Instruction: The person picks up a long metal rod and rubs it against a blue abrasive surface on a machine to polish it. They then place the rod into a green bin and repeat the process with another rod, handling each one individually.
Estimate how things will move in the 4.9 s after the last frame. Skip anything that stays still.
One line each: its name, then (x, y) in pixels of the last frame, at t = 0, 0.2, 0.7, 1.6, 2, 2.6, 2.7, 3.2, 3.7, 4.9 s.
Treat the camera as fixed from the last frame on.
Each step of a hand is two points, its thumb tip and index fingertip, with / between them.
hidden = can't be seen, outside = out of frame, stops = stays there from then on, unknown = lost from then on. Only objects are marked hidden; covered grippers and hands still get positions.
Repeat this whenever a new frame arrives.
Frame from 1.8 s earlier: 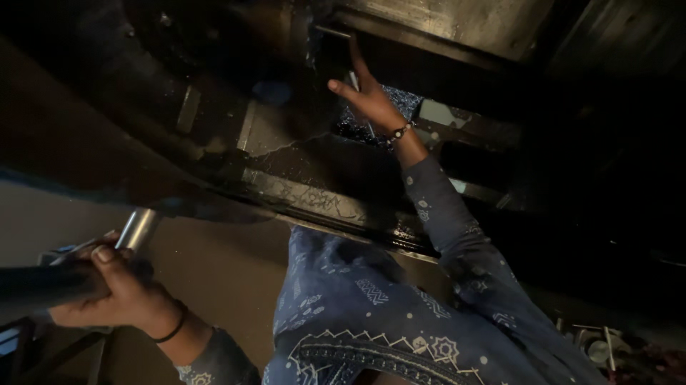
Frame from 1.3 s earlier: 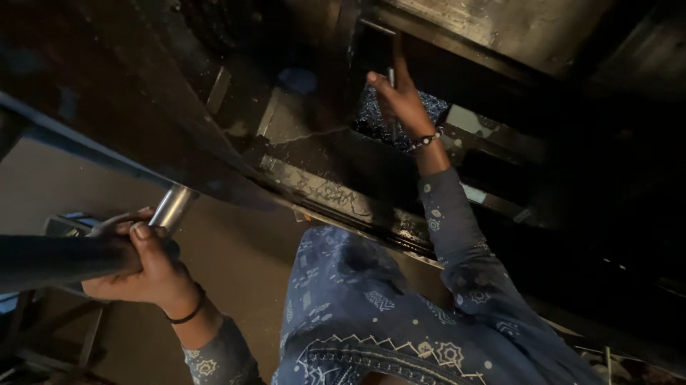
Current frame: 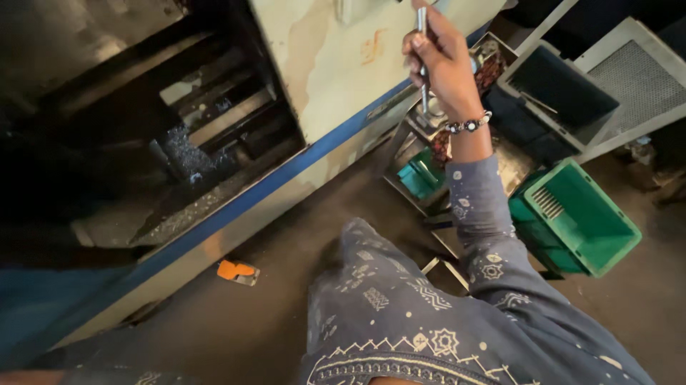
machined steel rod: (423, 59) (434, 52) (451, 41) (486, 161) hidden hidden hidden hidden hidden hidden
blue sliding machine door: (48, 289) (66, 287) (112, 247) (179, 188) (233, 129) (233, 129) (233, 129) (233, 129) (233, 129) hidden
left hand: (3, 295)/outside (33, 297)/(10, 315) unknown
right hand: (417, 33)/(413, 14) outside (448, 48)/(447, 47) (483, 158)/(486, 159) (476, 137)/(483, 135) (319, 210)/(312, 204) (288, 258)/(278, 253) outside outside outside

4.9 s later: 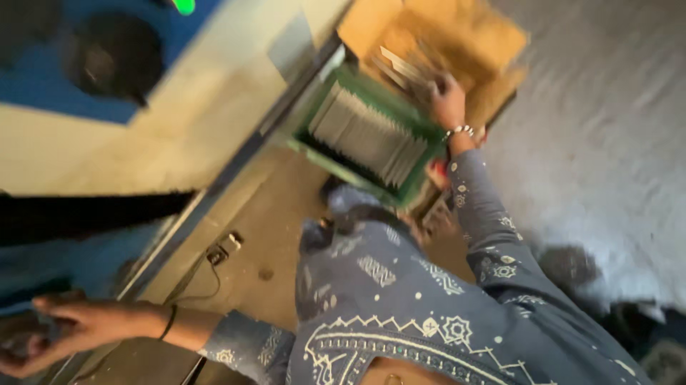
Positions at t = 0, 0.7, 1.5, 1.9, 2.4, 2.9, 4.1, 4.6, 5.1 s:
steel rod: hidden (424, 63) (188, 174) (53, 195) outside outside hidden hidden hidden
chipped blue sliding machine door: (59, 278) (35, 283) outside outside outside outside outside outside outside
left hand: (32, 309)/outside outside/(11, 337) outside outside outside outside outside outside outside
right hand: (426, 77)/(432, 60) (421, 53)/(414, 48) (197, 184)/(185, 174) (51, 210)/(20, 151) outside outside outside outside outside

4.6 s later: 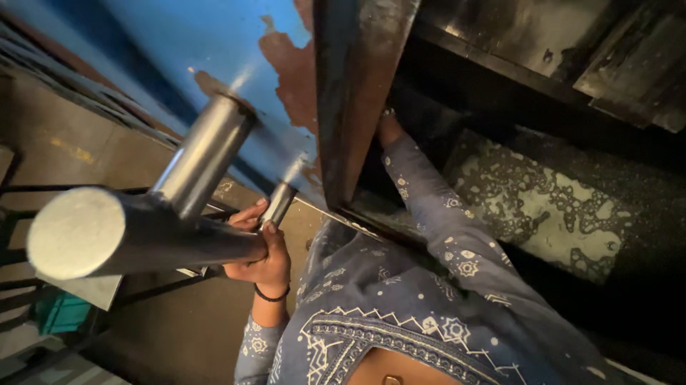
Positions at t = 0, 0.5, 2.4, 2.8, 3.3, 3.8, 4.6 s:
chipped blue sliding machine door: (177, 86) (171, 83) outside outside outside stops
left hand: (268, 217)/(252, 220) (272, 218)/(260, 215) (333, 222)/(280, 217) (459, 281)/(437, 269) outside outside outside
right hand: (343, 66)/(336, 48) (344, 61)/(345, 39) outside outside outside outside outside

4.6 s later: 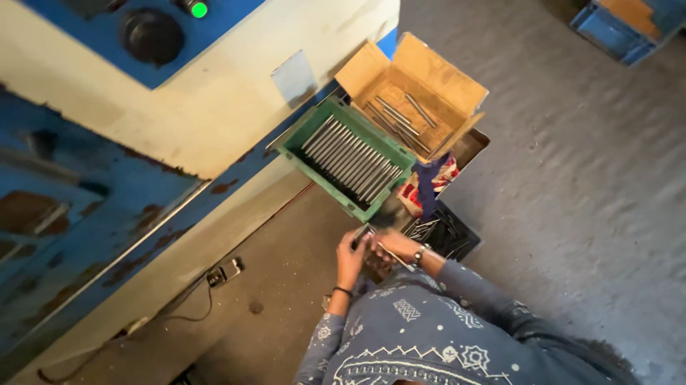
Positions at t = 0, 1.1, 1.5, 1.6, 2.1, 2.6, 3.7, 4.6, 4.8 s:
steel rod: (392, 255) (385, 292) (383, 288) (383, 286) (467, 236) (393, 193) hidden hidden hidden
small metal gauge: (362, 236) (364, 261) (360, 255) (360, 256) (367, 260) (367, 244) hidden hidden hidden
left hand: (367, 233)/(365, 224) (369, 263)/(374, 251) (368, 257)/(374, 242) (369, 255)/(375, 239) (372, 247)/(372, 238) (368, 230)/(371, 221) outside outside outside
right hand: (366, 236)/(367, 247) (368, 260)/(364, 271) (363, 255)/(362, 270) (364, 254)/(361, 267) (466, 209)/(463, 209) (385, 170)/(380, 171) outside outside outside

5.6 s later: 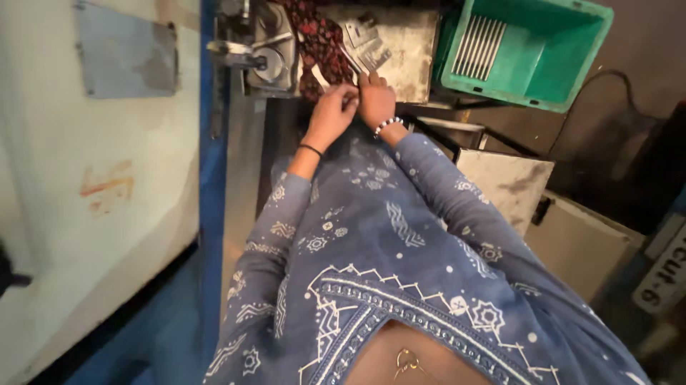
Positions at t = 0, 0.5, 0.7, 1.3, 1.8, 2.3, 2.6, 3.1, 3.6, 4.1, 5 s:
machined steel rod: (355, 60) (351, 74) (360, 77) (426, 84) (394, 79) (397, 85) (396, 90) (394, 88) (395, 98) (458, 35) (437, 24)
metal snap gauge: (362, 32) (362, 32) (362, 32) (364, 49) (369, 72) (378, 71) (377, 74) (386, 79) (388, 78) (351, 61) (345, 55)
left hand: (358, 94)/(357, 86) (343, 73)/(343, 48) (343, 73)/(349, 47) (370, 63)/(359, 30) (366, 68)/(378, 68) (378, 61)/(394, 71) (377, 67)/(395, 72) (388, 67)/(402, 75) (393, 63)/(405, 76) (348, 66)/(344, 43) (410, 48)/outside
right hand: (349, 86)/(357, 68) (350, 87)/(359, 64) (359, 89)/(368, 72) (425, 63)/(421, 96) (395, 81)/(389, 85) (402, 91)/(393, 94) (405, 89)/(396, 107) (404, 97)/(400, 106) (406, 102)/(406, 112) (477, 26)/(458, 85) (446, 51)/(459, 10)

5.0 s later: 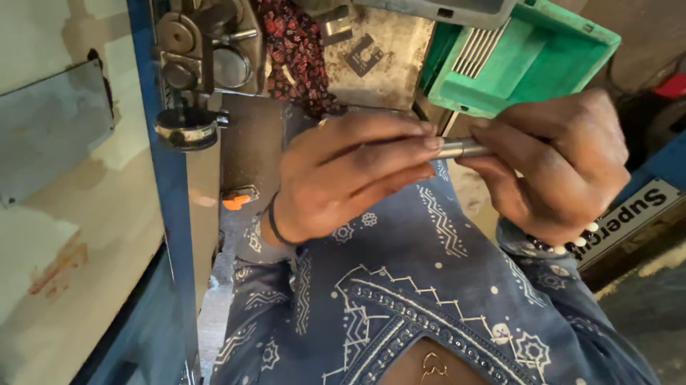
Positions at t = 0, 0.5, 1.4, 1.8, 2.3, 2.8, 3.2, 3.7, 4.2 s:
machined steel rod: (461, 148) (477, 126) (524, 69) (528, 90) (491, 83) (414, 91) (410, 116) (407, 107) (413, 126)
dark flat snap gauge: (363, 55) (363, 55) (363, 55) (363, 55) (363, 78) (347, 129) (365, 175) (430, 121) (460, 120)
left hand: (427, 170)/(431, 141) (385, 99)/(386, 81) (389, 74)/(369, 21) (377, 51)/(386, 15) (380, 59)/(377, 46) (386, 50)/(415, 62) (406, 87)/(426, 97) (418, 79)/(421, 85) (446, 78)/(434, 93)
right hand: (462, 156)/(487, 129) (498, 123)/(521, 113) (549, 67)/(499, 113) (552, 77)/(500, 160) (504, 108)/(456, 107) (416, 109)/(420, 91) (420, 129)/(420, 125) (399, 130)/(416, 119) (404, 134)/(410, 133)

